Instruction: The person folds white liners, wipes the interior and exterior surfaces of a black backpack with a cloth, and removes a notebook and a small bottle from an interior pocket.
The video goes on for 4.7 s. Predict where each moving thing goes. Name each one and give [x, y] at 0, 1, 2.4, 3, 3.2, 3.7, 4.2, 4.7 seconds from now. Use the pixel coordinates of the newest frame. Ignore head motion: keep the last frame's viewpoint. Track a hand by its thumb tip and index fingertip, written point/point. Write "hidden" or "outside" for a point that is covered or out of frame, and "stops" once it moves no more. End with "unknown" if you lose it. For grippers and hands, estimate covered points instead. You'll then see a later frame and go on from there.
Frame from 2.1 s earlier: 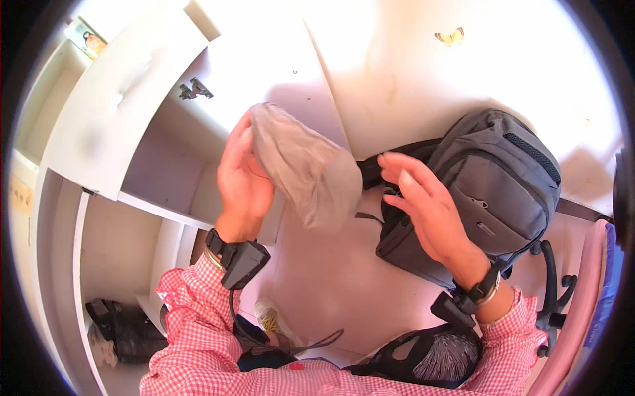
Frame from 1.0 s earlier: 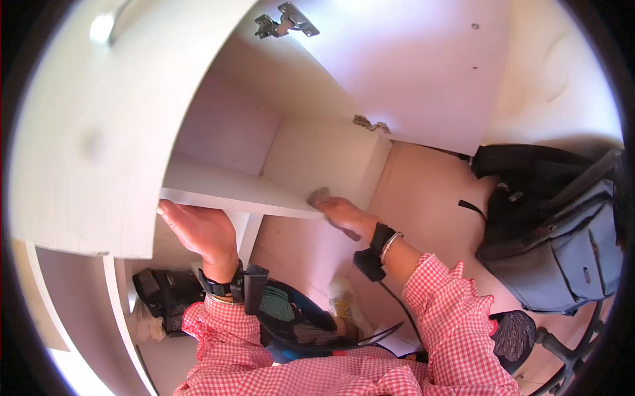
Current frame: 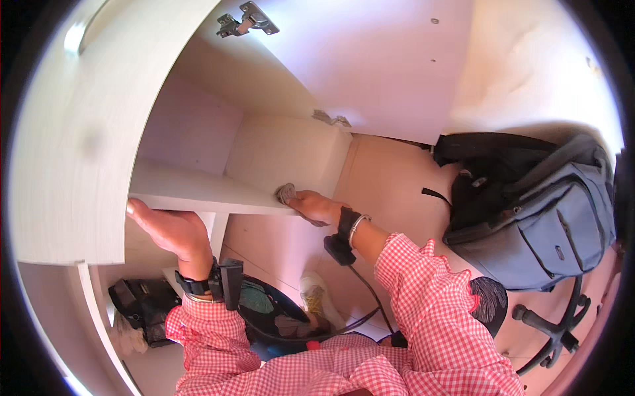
gray cleaning cloth: [290, 195] [319, 192] [384, 225] [547, 276] [575, 291] [552, 302] [527, 337] [534, 325]
gray backpack: [541, 218] [541, 218] [541, 218] [541, 218] [541, 218] [568, 256] [535, 250] [485, 263]
left hand: [124, 203]/[127, 173] [160, 188]/[124, 177] [296, 256]/[306, 245] [468, 203]/[471, 185] [491, 203]/[482, 168] [497, 217]/[491, 171] [419, 241]/[429, 227] [387, 220]/[389, 191]
right hand: [290, 202]/[295, 209] [316, 192]/[320, 184] [369, 202]/[389, 205] [569, 266]/[573, 248] [590, 277]/[599, 259] [565, 284]/[576, 253] [530, 327]/[549, 287] [507, 337]/[513, 304]

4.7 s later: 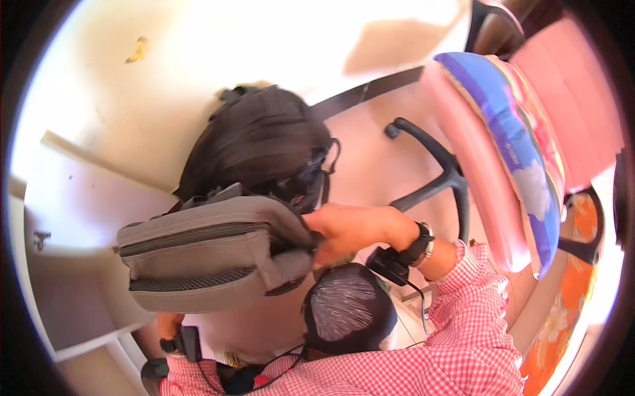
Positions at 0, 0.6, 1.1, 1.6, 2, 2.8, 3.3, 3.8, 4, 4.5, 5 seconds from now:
gray cleaning cloth: [352, 224] [355, 206] [320, 156] [262, 194] [298, 256] [296, 249] [248, 203] [215, 258] [211, 217] [234, 214] [226, 275]
gray backpack: [218, 252] hidden hidden hidden hidden [228, 369] stops
black backpack: [260, 147] [260, 147] [239, 159] [147, 198] [207, 282] [205, 278] [191, 293] [202, 299] [196, 297] [206, 293] [210, 288]
right hand: [319, 268]/[291, 243] [335, 186]/[320, 171] [284, 145]/[286, 130] [223, 181]/[211, 162] [285, 343]/[263, 335] [284, 326]/[266, 324] [239, 279]/[224, 259] [240, 253]/[229, 264] [232, 208]/[222, 216] [253, 206]/[246, 211] [267, 257]/[255, 263]

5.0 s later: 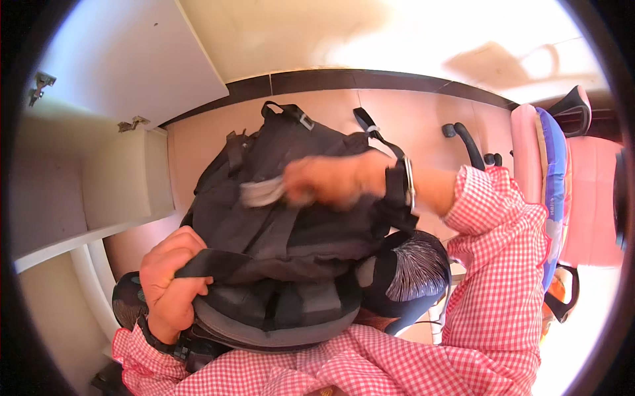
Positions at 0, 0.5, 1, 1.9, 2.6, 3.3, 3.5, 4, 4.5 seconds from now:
gray cleaning cloth: [265, 192] [288, 160] [382, 150] hidden [363, 130] [378, 155] [385, 142] hidden hidden
black backpack: [288, 203] [285, 212] [299, 195] [290, 201] [313, 202] [314, 189] [309, 183] [313, 155] [368, 97]
left hand: [200, 286]/[195, 282] [171, 272]/[177, 285] [182, 280]/[183, 288] [187, 281]/[184, 287] [174, 254]/[172, 279] [164, 230]/[167, 262] [156, 226]/[162, 259] [193, 104]/[212, 115] [316, 97]/[313, 22]
right hand: [321, 190]/[304, 192] [348, 185]/[321, 179] [396, 138]/[385, 137] [315, 135]/[309, 134] [382, 144]/[376, 143] [390, 158]/[380, 152] [404, 138]/[388, 127] [356, 149]/[348, 123] [411, 87]/[406, 75]

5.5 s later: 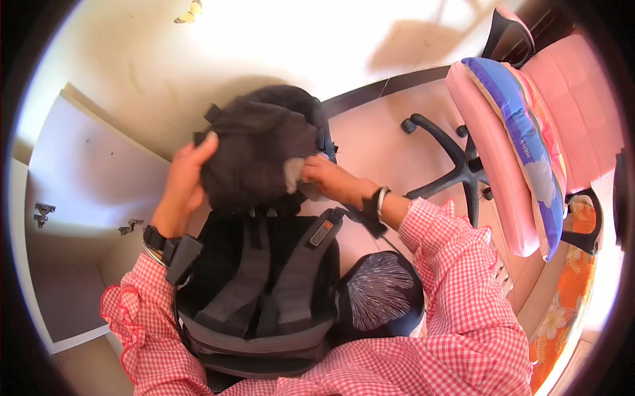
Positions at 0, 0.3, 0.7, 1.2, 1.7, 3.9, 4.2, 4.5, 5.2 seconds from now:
gray cleaning cloth: [298, 175] [281, 134] [281, 124] [284, 134] [361, 209] [305, 199] [325, 194] [280, 241] [297, 252]
black backpack: [263, 148] [255, 159] [257, 166] [247, 148] [249, 141] [193, 164] [221, 153] [219, 154] [227, 153]
left hand: [216, 133]/[229, 134] [214, 133]/[231, 130] [213, 130]/[231, 126] [200, 112]/[230, 104] [189, 109]/[216, 99] [162, 153]/[164, 119] [169, 144]/[177, 111] [160, 122]/[171, 90] [148, 99]/[168, 67]
right hand: [309, 178]/[298, 175] [283, 117]/[279, 96] [311, 121]/[300, 119] [291, 124]/[294, 104] [367, 205]/[360, 202] [309, 190]/[307, 184] [323, 200]/[329, 184] [279, 250]/[275, 244] [294, 238]/[291, 230]

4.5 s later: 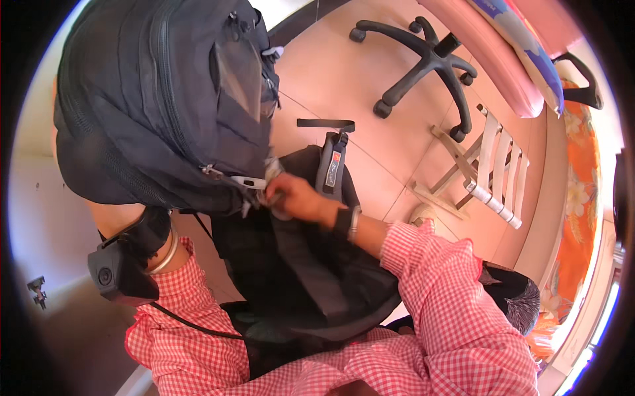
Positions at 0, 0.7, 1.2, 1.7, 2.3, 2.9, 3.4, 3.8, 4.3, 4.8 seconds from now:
gray cleaning cloth: [273, 188] [295, 192] outside outside [199, 4] [298, 88] [265, 55] [460, 150] [479, 126] [504, 90]
black backpack: [164, 109] [170, 104] [167, 107] [208, 102] [188, 120] [182, 123] [199, 130] [197, 121] [186, 131] [168, 144]
left hand: [94, 104]/[98, 74] [76, 89]/[89, 56] [78, 81]/[122, 26] [128, 37]/outside [98, 60]/[157, 10] [91, 79]/[146, 31] [102, 77]/[162, 30] [67, 107]/[102, 58] [81, 103]/[100, 63] [68, 97]/[119, 42]
right hand: [276, 198]/[269, 193] [286, 178]/[279, 170] [263, 5]/outside [285, 11]/outside outside [308, 48]/[287, 32] [259, 44]/[253, 51] [427, 136]/[434, 130] [492, 220]/[503, 210] [487, 78]/[485, 75]

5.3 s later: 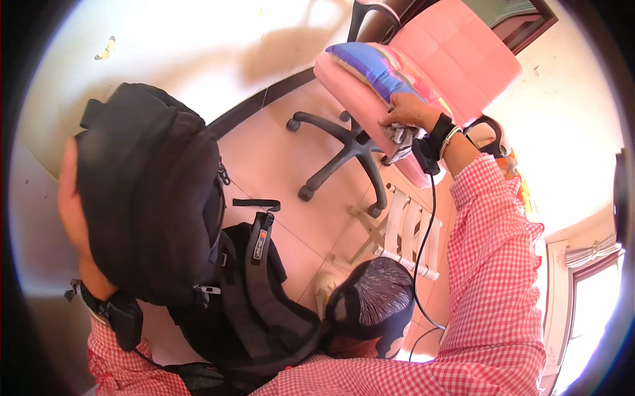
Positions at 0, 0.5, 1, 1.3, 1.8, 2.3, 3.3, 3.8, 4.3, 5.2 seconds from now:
gray cleaning cloth: [402, 139] [430, 165] [446, 179] [449, 181] [451, 177] [435, 184] [366, 213] [287, 331] hidden hidden
black backpack: [149, 193] [146, 203] [151, 216] [167, 191] [175, 200] [142, 271] outside [310, 385] [293, 358] outside
left hand: [81, 148]/[119, 124] [83, 211]/[76, 190] [88, 221]/[93, 213] [115, 181]/[132, 177] [135, 199]/[150, 190] unknown
right hand: [378, 118]/[393, 111] [407, 163]/[411, 144] [427, 175]/[428, 167] [432, 178]/[432, 170] [438, 176]/[441, 170] [441, 187]/[445, 184] [353, 230]/[353, 219] [281, 361]/[258, 357] [287, 310]/[278, 314] [333, 348]/[306, 364]

